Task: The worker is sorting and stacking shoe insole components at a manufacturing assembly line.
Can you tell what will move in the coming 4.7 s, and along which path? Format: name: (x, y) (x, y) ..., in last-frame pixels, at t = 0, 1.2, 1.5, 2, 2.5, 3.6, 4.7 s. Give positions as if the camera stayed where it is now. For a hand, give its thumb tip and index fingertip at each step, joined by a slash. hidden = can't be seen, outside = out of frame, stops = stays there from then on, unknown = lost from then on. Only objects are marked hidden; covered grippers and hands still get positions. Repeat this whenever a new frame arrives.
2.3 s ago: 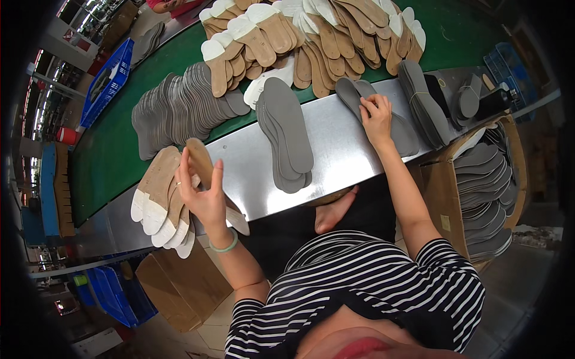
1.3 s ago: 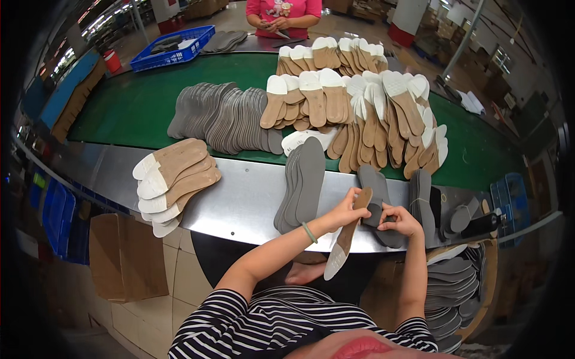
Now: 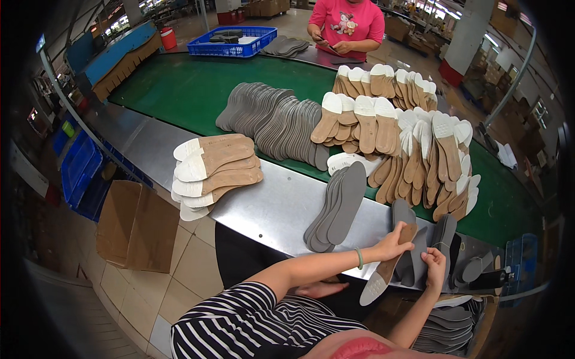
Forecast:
tan insole with white toe: (388, 264) (402, 254) (396, 245) (349, 213) (344, 238) hidden (331, 268)
grey insole: (419, 256) (468, 304) (419, 280) (357, 246) (355, 244) (349, 243) (340, 269)
left hand: (412, 245)/(406, 227) (412, 229)/(402, 217) (403, 219)/(394, 208) (347, 190)/(368, 202) (343, 192)/(371, 209) (345, 195)/(359, 199) (346, 247)/(366, 239)
right hand: (422, 253)/(423, 250) (483, 293)/(483, 288) (418, 287)/(427, 274) (364, 235)/(361, 240) (363, 233)/(358, 235) (358, 250)/(362, 242) (359, 263)/(360, 258)

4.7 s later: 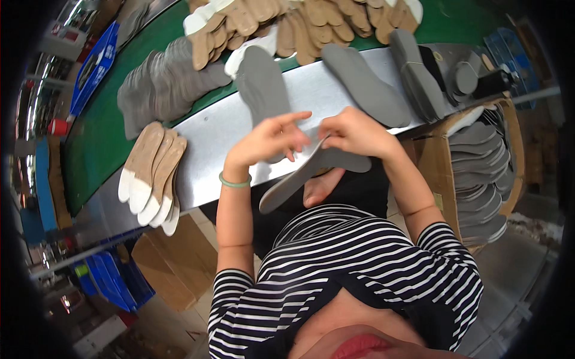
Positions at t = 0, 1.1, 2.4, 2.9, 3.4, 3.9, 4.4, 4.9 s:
tan insole with white toe: (301, 171) (298, 100) (293, 106) (299, 103) (301, 89) (299, 121) (285, 91) (275, 100)
grey insole: (310, 165) (307, 143) (301, 152) (306, 153) (308, 144) (305, 162) (297, 135) (294, 148)
left hand: (293, 141)/(311, 115) (288, 124)/(291, 114) (285, 133)/(285, 120) (295, 134)/(296, 121) (298, 137)/(290, 109) (291, 135)/(289, 113) (286, 122)/(282, 103) (283, 127)/(283, 106)
right hand: (327, 144)/(323, 138) (339, 144)/(330, 102) (323, 144)/(314, 111) (316, 125)/(317, 114) (316, 124)/(319, 112) (311, 129)/(312, 123) (286, 125)/(285, 118) (282, 111)/(279, 102)

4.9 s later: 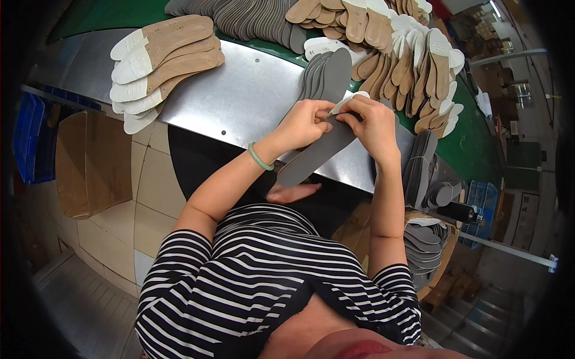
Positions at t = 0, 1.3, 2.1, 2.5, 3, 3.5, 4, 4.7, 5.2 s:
tan insole with white toe: (341, 105) (333, 95) (327, 95) (311, 85) (314, 95) (331, 94) (332, 104) hidden hidden
grey insole: (321, 150) (321, 132) (306, 145) (302, 130) (300, 138) (312, 133) (311, 149) (316, 154) (320, 157)
left hand: (326, 128)/(338, 113) (325, 110)/(320, 80) (314, 116)/(317, 109) (302, 103)/(303, 100) (304, 118)/(308, 92) (310, 129)/(320, 100) (315, 141)/(323, 107) (320, 148)/(333, 114) (323, 151)/(336, 111)
right hand: (342, 118)/(347, 110) (328, 140)/(331, 134) (325, 128)/(330, 129) (352, 160)/(368, 123) (332, 127)/(330, 106) (339, 108)/(339, 102) (334, 115)/(338, 110) (336, 119)/(342, 113) (340, 122)/(345, 115)

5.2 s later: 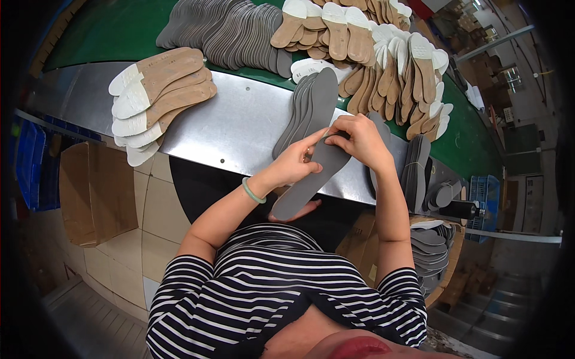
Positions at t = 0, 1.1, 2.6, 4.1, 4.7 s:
grey insole: (316, 175) (314, 143) (374, 129) stops
tan insole with white toe: (156, 68) (156, 68) (156, 68) (298, 128) (307, 155)
grey insole: (383, 135) (383, 135) (382, 146) (370, 183) (332, 161)
left hand: (317, 170)/(327, 130) (314, 124)/(320, 117) (312, 63)/(308, 52) (300, 93)/(304, 77) (302, 104)/(333, 117)
right hand: (330, 141)/(334, 133) (327, 151)/(357, 115) (367, 139)/(380, 135) (375, 167)/(374, 170) (328, 141)/(323, 146)

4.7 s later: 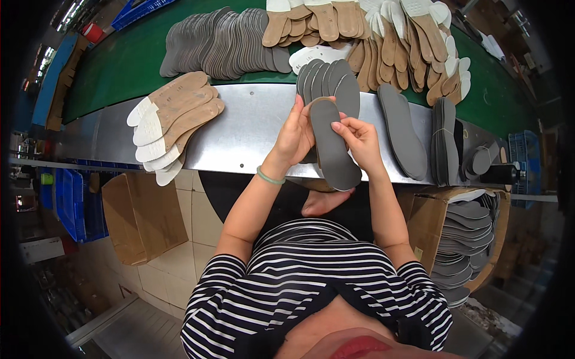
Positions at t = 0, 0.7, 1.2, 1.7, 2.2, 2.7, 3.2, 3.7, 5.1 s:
tan insole with white toe: (316, 144) (319, 156) hidden hidden hidden (339, 90) hidden hidden hidden
grey insole: (332, 145) (333, 148) (322, 145) (320, 142) (329, 150) (325, 142) (333, 140) (346, 111) (346, 98)
tan insole with white toe: (167, 97) (167, 97) (167, 97) (167, 97) (167, 97) (167, 97) (167, 97) (167, 97) (179, 71)
grey insole: (402, 132) (402, 132) (402, 132) (402, 132) (402, 132) (402, 132) (402, 132) (394, 115) (449, 149)
left hand: (296, 95)/(334, 99) (314, 108)/(336, 105) (292, 98)/(310, 93) (286, 99)/(305, 94) (296, 107)/(297, 82) (321, 130)/(325, 115) (324, 133)/(327, 121) (337, 100)/(331, 85) (183, 80)/(176, 67)
right hand: (335, 125)/(332, 130) (336, 126)/(334, 135) (336, 153)/(339, 143) (330, 152)/(331, 146) (345, 149)/(348, 146) (352, 142)/(359, 107) (351, 123)/(360, 116) (382, 111)/(394, 106) (465, 150)/(476, 143)

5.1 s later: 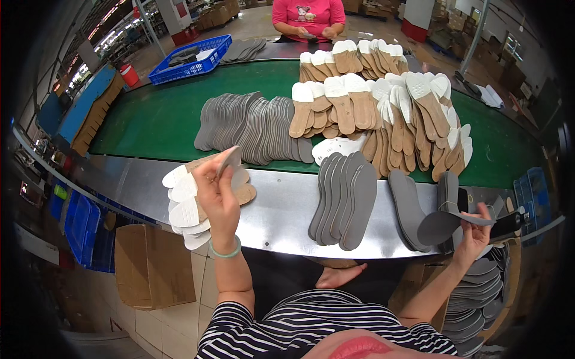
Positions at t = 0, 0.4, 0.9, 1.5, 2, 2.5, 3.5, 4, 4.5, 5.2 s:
tan insole with white toe: (228, 164) (329, 214) (329, 189) (330, 224) hidden hidden hidden (349, 186) (349, 179) hidden
grey insole: (451, 221) (400, 231) (344, 219) (344, 221) (344, 223) (338, 225) (333, 250) (338, 232) (341, 229) (356, 198)
left hand: (230, 171)/(225, 158) (313, 186)/(320, 174) (308, 172)/(345, 177) (309, 176)/(347, 183) (328, 187)/(346, 186) (313, 181)/(331, 180) (347, 236)/(356, 215) (335, 212)/(333, 200) (333, 216)/(330, 207) (316, 196)/(305, 186)
right hand: (465, 219)/(475, 210) (406, 217)/(409, 222) (346, 207)/(345, 215) (345, 205)/(344, 212) (345, 206)/(343, 213) (348, 232)/(352, 221) (356, 237)/(353, 225) (353, 219)/(360, 213) (351, 209)/(357, 203) (368, 190)/(381, 179)

